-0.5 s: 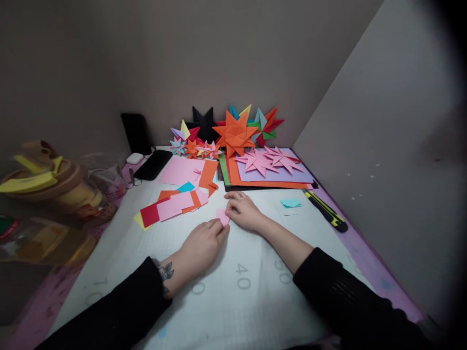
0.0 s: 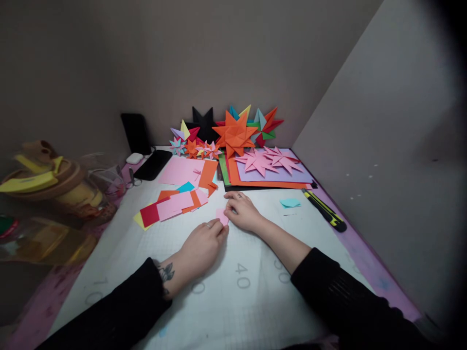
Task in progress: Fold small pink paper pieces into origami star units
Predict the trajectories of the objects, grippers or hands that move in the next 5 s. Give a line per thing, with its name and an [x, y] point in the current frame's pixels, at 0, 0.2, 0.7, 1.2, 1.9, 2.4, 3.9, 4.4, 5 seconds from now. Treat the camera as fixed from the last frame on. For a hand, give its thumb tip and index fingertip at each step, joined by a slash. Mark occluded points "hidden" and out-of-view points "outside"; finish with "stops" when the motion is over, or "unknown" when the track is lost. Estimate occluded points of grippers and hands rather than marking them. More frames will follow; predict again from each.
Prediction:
left hand: [219, 239]/[227, 230] [218, 240]/[230, 231] [219, 250]/[230, 230] [218, 253]/[229, 239] [210, 237]/[217, 230] [209, 227]/[222, 213] [213, 224]/[211, 229] stops
right hand: [226, 212]/[228, 214] [226, 212]/[228, 212] [237, 204]/[234, 203] [241, 225]/[226, 220] [236, 228]/[224, 225] [237, 226]/[226, 227] [233, 237]/[217, 238] stops

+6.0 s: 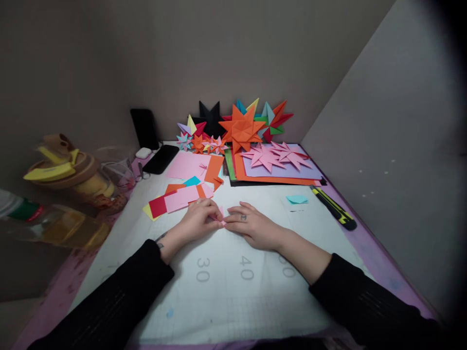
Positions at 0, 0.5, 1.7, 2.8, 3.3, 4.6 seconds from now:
left hand: [225, 223]/[221, 221] [224, 221]/[220, 222] [222, 219]/[220, 223] [217, 211]/[213, 212] [210, 208]/[211, 210] [226, 221]/[217, 201]
right hand: [237, 229]/[223, 229] [237, 228]/[223, 228] [237, 229]/[224, 233] [239, 232]/[224, 235] [241, 237]/[228, 240] [230, 223]/[236, 230]

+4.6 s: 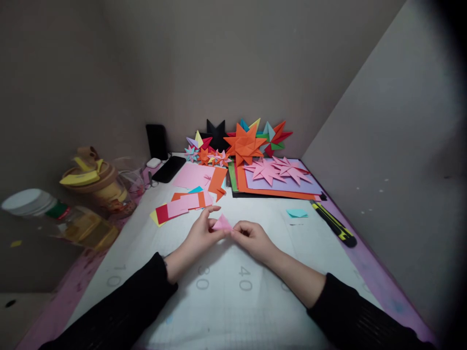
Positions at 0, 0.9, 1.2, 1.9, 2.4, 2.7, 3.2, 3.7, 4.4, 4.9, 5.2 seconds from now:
small pink paper piece: [222, 225] [229, 231] [228, 231] [223, 227] [224, 229] [225, 230] [226, 227] [232, 224] [236, 228] stops
left hand: [228, 229]/[220, 210] [220, 234]/[225, 236] [221, 233]/[223, 235] [230, 232]/[216, 224] [228, 231]/[218, 227] [229, 231]/[223, 224] [224, 228]/[222, 222] [228, 230]/[222, 213] [227, 230]/[228, 230] [231, 231]/[225, 232] [232, 234]/[224, 232]
right hand: [231, 231]/[237, 239] [235, 233]/[234, 231] [235, 232]/[235, 232] [236, 231]/[231, 233] [236, 232]/[235, 234] [235, 232]/[237, 232] [236, 230]/[237, 224] [232, 231]/[234, 222] [236, 229]/[235, 230] stops

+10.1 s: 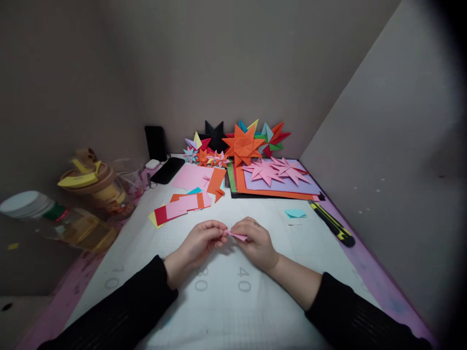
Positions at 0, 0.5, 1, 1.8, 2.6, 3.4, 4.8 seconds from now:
small pink paper piece: [238, 235] [239, 229] [240, 226] [236, 231] [237, 225] [230, 214] [227, 225]
left hand: [225, 232]/[226, 229] [228, 231]/[227, 234] [230, 232]/[230, 234] [228, 233]/[228, 238] [226, 229]/[225, 236] [226, 222]/[225, 230] [231, 221]/[225, 219]
right hand: [235, 235]/[230, 236] [235, 230]/[234, 232] [234, 228]/[234, 233] [235, 228]/[234, 229] [231, 229]/[237, 215] [232, 220]/[233, 221] [235, 221]/[232, 221]

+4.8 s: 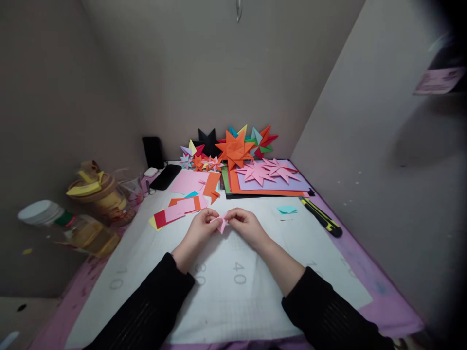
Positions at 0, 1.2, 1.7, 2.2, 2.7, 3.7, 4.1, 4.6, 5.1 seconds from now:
small pink paper piece: [222, 224] [225, 214] [226, 211] [228, 210] [225, 214] [221, 223] stops
left hand: [224, 220]/[220, 218] [221, 219]/[221, 219] [222, 216]/[217, 218] [218, 213]/[211, 205] [225, 220]/[221, 216] [212, 223]/[219, 224] stops
right hand: [229, 219]/[226, 219] [230, 217]/[231, 215] [229, 213]/[232, 214] [233, 210]/[239, 207] [226, 217]/[232, 209] [226, 225]/[219, 225] [227, 226]/[219, 228] [228, 225]/[219, 225] [229, 225]/[221, 222]

